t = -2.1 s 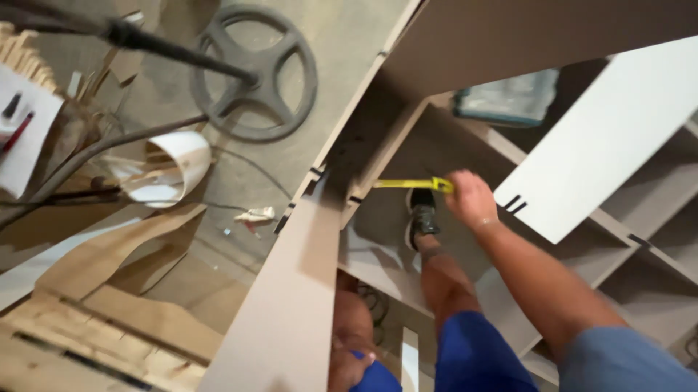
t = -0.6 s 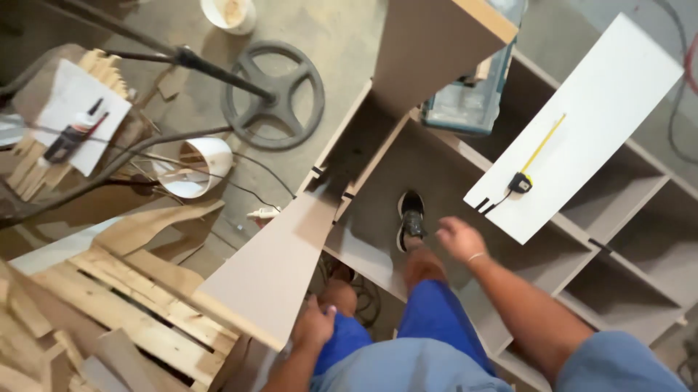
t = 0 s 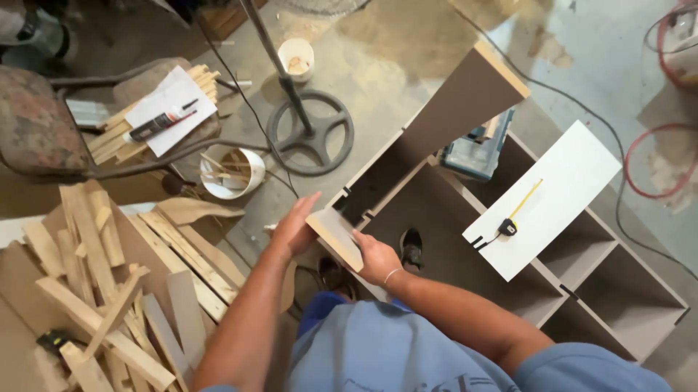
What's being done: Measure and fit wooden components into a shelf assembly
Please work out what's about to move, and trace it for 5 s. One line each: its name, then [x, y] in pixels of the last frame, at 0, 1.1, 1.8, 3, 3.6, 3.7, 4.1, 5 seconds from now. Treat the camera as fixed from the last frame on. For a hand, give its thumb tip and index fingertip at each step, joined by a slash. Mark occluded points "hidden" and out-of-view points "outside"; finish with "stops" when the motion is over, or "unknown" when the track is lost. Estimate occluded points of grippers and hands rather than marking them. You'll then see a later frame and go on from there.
tall taupe MDF panel: [336, 235] [354, 221] [438, 192] [446, 184] [411, 173] [404, 174] [385, 186] [376, 200]
left hand: [321, 230]/[318, 193] [332, 212]/[333, 200] [395, 180]/[389, 155] [415, 168]/[406, 148] [388, 159]/[382, 150] [385, 164]/[378, 153] [370, 181]/[365, 167] [356, 194]/[363, 185]
right hand: [346, 266]/[354, 232] [360, 245]/[373, 242] [440, 228]/[461, 217] [436, 211]/[464, 225] [410, 203]/[432, 215] [405, 202]/[425, 212] [389, 208]/[398, 205] [382, 218]/[381, 200]

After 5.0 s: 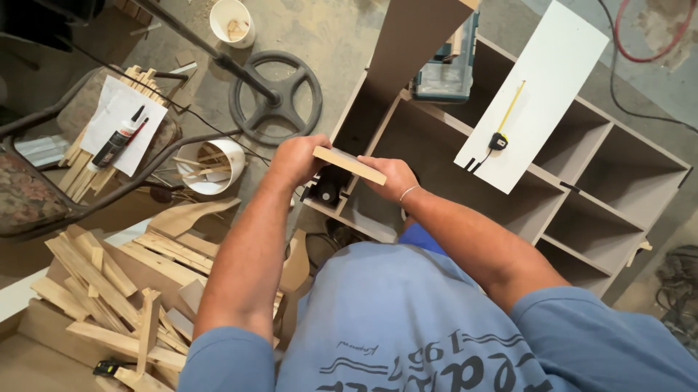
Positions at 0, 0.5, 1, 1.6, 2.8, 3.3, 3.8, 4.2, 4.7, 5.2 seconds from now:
left hand: [327, 164]/[331, 152] [324, 162]/[328, 152] [320, 159]/[325, 148] [312, 160]/[319, 139] [331, 238]/[330, 219] [321, 245]/[314, 243] [318, 242]/[313, 242] [310, 245]/[307, 245] [306, 248]/[304, 248] [293, 275]/[289, 283]
right hand: [364, 176]/[357, 158] [364, 180]/[357, 159] [363, 180]/[356, 161] [362, 184]/[359, 159] [440, 230]/[438, 221] [493, 191]/[476, 178] outside outside [690, 316]/[644, 302] [514, 218]/[531, 239]

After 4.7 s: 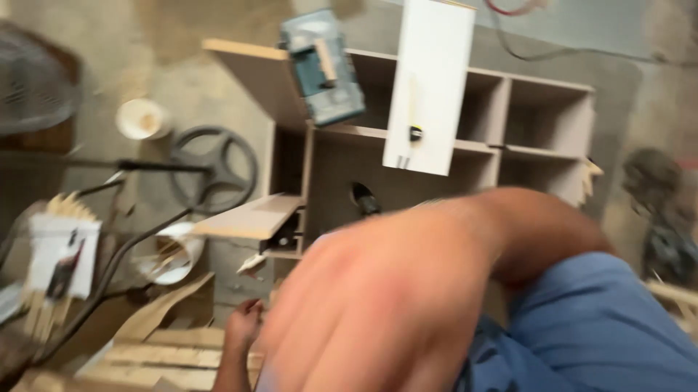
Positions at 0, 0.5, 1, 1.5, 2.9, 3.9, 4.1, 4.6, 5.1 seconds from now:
wide taupe MDF strip: outside outside outside outside [213, 375] [373, 216] [390, 202] [397, 161] [432, 72]
narrow taupe MDF strip: outside outside outside outside [205, 357] [362, 221] [378, 212] [376, 203] [355, 327]
left hand: [260, 304]/[261, 303] [247, 338]/[247, 346] outside outside [222, 366]/[218, 338] [370, 234]/[372, 242] [389, 227]/[391, 233] [398, 223]/[389, 227] [379, 300]/[360, 310]
right hand: [352, 316]/[335, 312] [434, 202]/[457, 215] [424, 226]/[435, 238] [426, 219]/[429, 221] [407, 228]/[423, 236] [386, 199]/[373, 186] [405, 193]/[397, 188] [417, 123]/[411, 122] [463, 4]/[460, 3]

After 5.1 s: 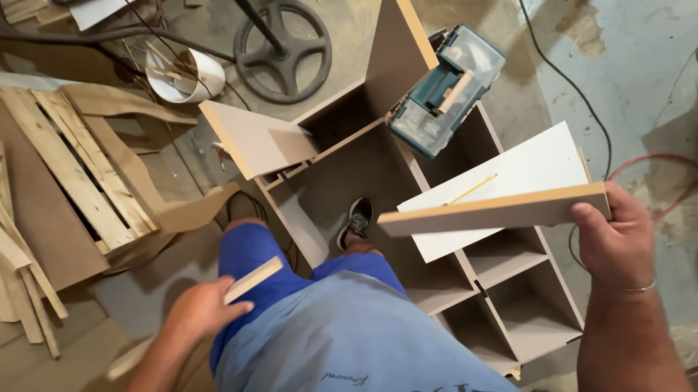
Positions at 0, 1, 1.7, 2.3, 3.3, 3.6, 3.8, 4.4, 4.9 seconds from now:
wide taupe MDF strip: [493, 211] [370, 144] [325, 131] [323, 138] [321, 147] [322, 146] [322, 145] [318, 139] [338, 131]
narrow taupe MDF strip: [213, 305] [290, 254] [375, 195] [368, 192] [363, 198] [362, 196] [361, 197] [362, 195] [360, 187]
left hand: [254, 306]/[234, 294] [315, 258]/[313, 258] [380, 199]/[380, 199] [372, 194]/[373, 195] [360, 199]/[365, 198] [356, 198]/[363, 198] [357, 198]/[363, 198] [360, 198]/[363, 195] [361, 187]/[359, 186]
right hand: [578, 202]/[577, 196] [389, 166]/[384, 149] [328, 135]/[324, 129] [326, 141]/[322, 134] [324, 152]/[318, 145] [326, 155]/[318, 143] [328, 155]/[319, 142] [321, 141]/[318, 133] [356, 130]/[358, 122]

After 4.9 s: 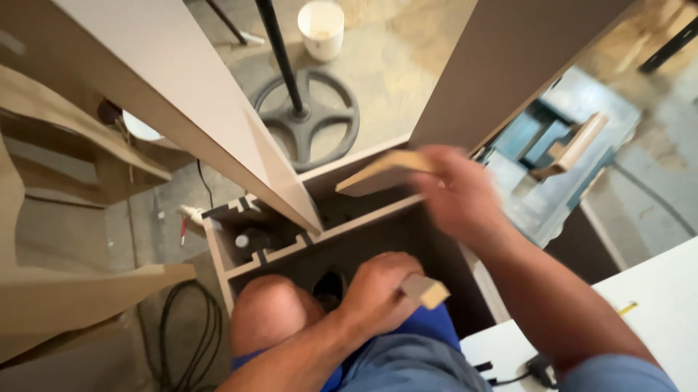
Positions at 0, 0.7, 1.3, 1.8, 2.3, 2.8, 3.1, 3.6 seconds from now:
wide taupe MDF strip: [384, 173] [456, 258] [432, 259] [438, 265] [384, 189] [336, 220] stops
narrow taupe MDF strip: [420, 289] [393, 319] [404, 289] [405, 289] [432, 341] [435, 331] [432, 331] [428, 331]
left hand: [425, 290]/[417, 287] [438, 325]/[425, 234] [435, 278]/[429, 249] [426, 277]/[429, 256] [477, 358]/[455, 339] [456, 331]/[447, 323] [445, 331]/[444, 321] [438, 333]/[442, 319]
right hand: [421, 175]/[426, 161] [504, 258]/[483, 248] [479, 310]/[473, 256] [434, 282]/[425, 246] [392, 198]/[388, 180] [342, 223]/[337, 213] [343, 228]/[339, 218] [343, 228]/[339, 219]

